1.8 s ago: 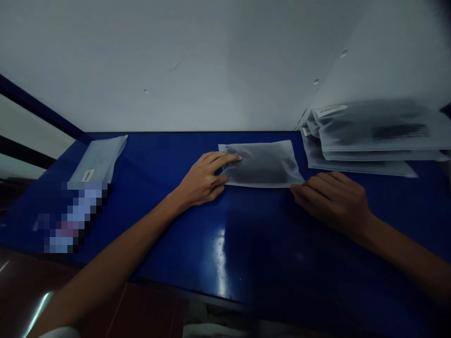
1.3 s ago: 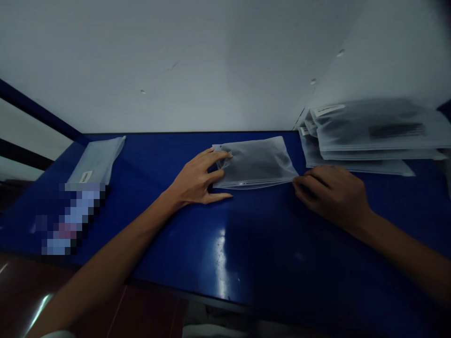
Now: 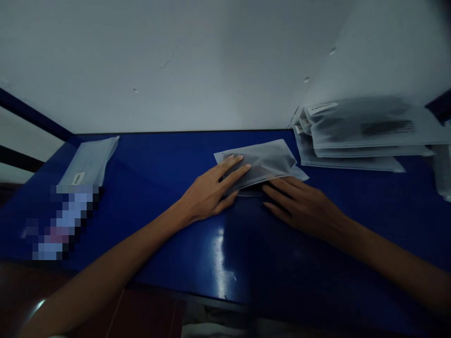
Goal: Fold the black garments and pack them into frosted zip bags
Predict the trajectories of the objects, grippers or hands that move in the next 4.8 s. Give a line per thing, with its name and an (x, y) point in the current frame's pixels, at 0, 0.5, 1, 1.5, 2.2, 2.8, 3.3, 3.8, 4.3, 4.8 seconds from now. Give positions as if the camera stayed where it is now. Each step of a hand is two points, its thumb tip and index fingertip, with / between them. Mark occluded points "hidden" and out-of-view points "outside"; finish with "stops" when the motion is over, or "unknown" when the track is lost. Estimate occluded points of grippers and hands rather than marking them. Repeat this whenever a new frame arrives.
frosted zip bag: (261, 164) (262, 168) (255, 163) (261, 162) (254, 146) stops
black garment: (259, 176) (257, 195) (253, 210) (256, 220) (253, 209) (269, 201) (266, 201) (277, 210) (283, 201) (271, 203)
left hand: (238, 192)/(252, 166) (236, 195)/(246, 170) (232, 183)/(238, 165) (234, 181)/(237, 170) (226, 182)/(241, 156) (242, 199)/(243, 156) (242, 205)/(252, 169) unknown
right hand: (268, 205)/(259, 188) (280, 206)/(275, 210) (289, 242)/(269, 239) (276, 255)/(263, 258) (282, 215)/(263, 197) (296, 170)/(293, 165) (284, 210)/(279, 178) (302, 177)/(314, 186) (312, 157)/(327, 157) (301, 168)/(311, 158)

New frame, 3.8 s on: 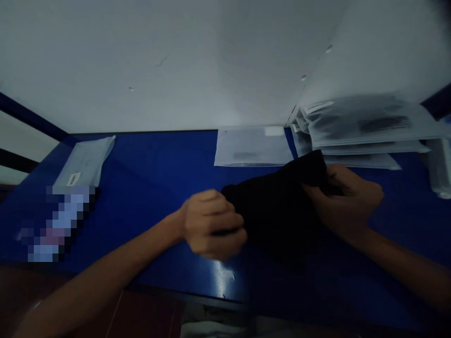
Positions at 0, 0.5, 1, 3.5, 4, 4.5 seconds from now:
black garment: (275, 208) (281, 199) (269, 202) (268, 230) hidden hidden
right hand: (300, 175)/(311, 184) (310, 155)/(325, 155) (299, 167)/(309, 156) unknown

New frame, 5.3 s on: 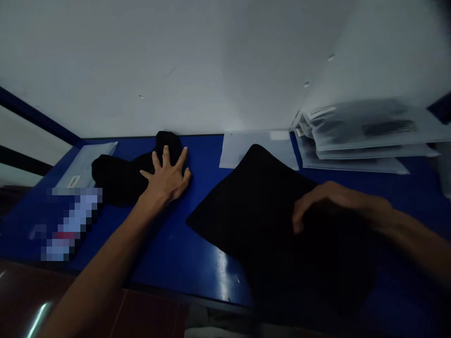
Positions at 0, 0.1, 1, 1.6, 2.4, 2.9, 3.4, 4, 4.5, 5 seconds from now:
black garment: (275, 230) (274, 230) (263, 222) (259, 217) (258, 217) (258, 217) (261, 219) (258, 211) (262, 207) (273, 198)
left hand: (189, 167)/(184, 146) (181, 165)/(179, 146) (250, 217)/(245, 182) (244, 211)/(241, 174) unknown
right hand: (330, 209)/(294, 225) (325, 253)/(285, 235) (307, 202)/(293, 204) (284, 222)/(266, 190) (276, 237)/(259, 199) (281, 240)/(262, 201) (301, 265)/(288, 243) (310, 245)/(301, 254) (309, 194)/(302, 194) (316, 186)/(301, 160)

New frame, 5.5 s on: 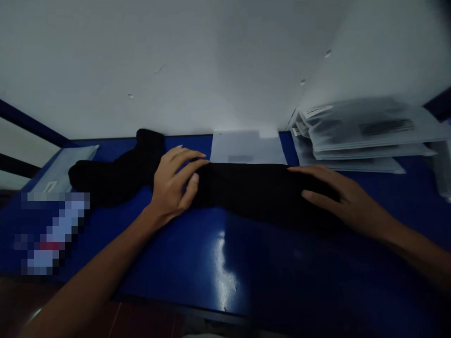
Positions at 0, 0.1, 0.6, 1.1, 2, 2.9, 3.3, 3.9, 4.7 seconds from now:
black garment: (262, 193) (260, 193) (258, 198) (256, 199) (262, 200) (285, 206) (277, 208) (260, 218) (258, 196)
left hand: (198, 175)/(212, 163) (214, 187)/(225, 166) (224, 206)/(236, 178) (225, 210)/(232, 176) unknown
right hand: (300, 190)/(289, 169) (296, 192)/(287, 170) (291, 210)/(272, 186) (283, 219)/(264, 194) (292, 192)/(302, 184) (328, 179)/(310, 174) (310, 199)/(286, 173) (296, 240)/(270, 193) (275, 224)/(253, 206)

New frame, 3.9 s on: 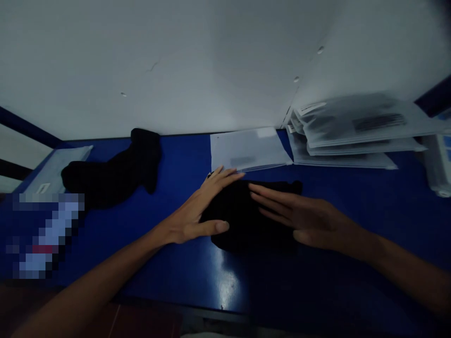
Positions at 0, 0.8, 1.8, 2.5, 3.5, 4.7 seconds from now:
frosted zip bag: (248, 149) (248, 149) (248, 149) (248, 149) (248, 149) (248, 162)
black garment: (255, 216) (254, 194) (259, 195) (265, 191) (257, 207) (254, 217)
left hand: (234, 231)/(241, 174) (240, 230)/(252, 186) (231, 211)/(241, 180) (240, 221)/(250, 188) (240, 229)/(248, 193) (225, 191)/(227, 177)
right hand: (291, 237)/(264, 191) (271, 222)/(249, 204) (285, 194)/(300, 200) (290, 195)/(290, 187) (267, 228)/(269, 208) (285, 221)/(261, 217)

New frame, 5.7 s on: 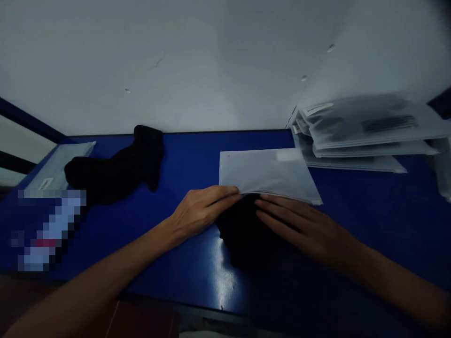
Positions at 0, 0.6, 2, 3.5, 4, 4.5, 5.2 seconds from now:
frosted zip bag: (266, 174) (272, 174) (269, 185) (244, 183) (237, 186) (240, 189) (236, 186)
black garment: (255, 231) (265, 220) (263, 191) (248, 185) (242, 186) (244, 190) (238, 187)
left hand: (230, 203)/(243, 197) (238, 205)/(247, 193) (241, 219)/(263, 209) (240, 208)/(254, 201) (241, 208)/(253, 203) (244, 214)/(255, 210) (257, 228)/(261, 225)
right hand: (282, 225)/(259, 215) (299, 204)/(272, 194) (289, 210)/(269, 198) (280, 214)/(279, 215) (276, 221)/(277, 220) (272, 223)/(275, 225) (275, 223)/(270, 224)

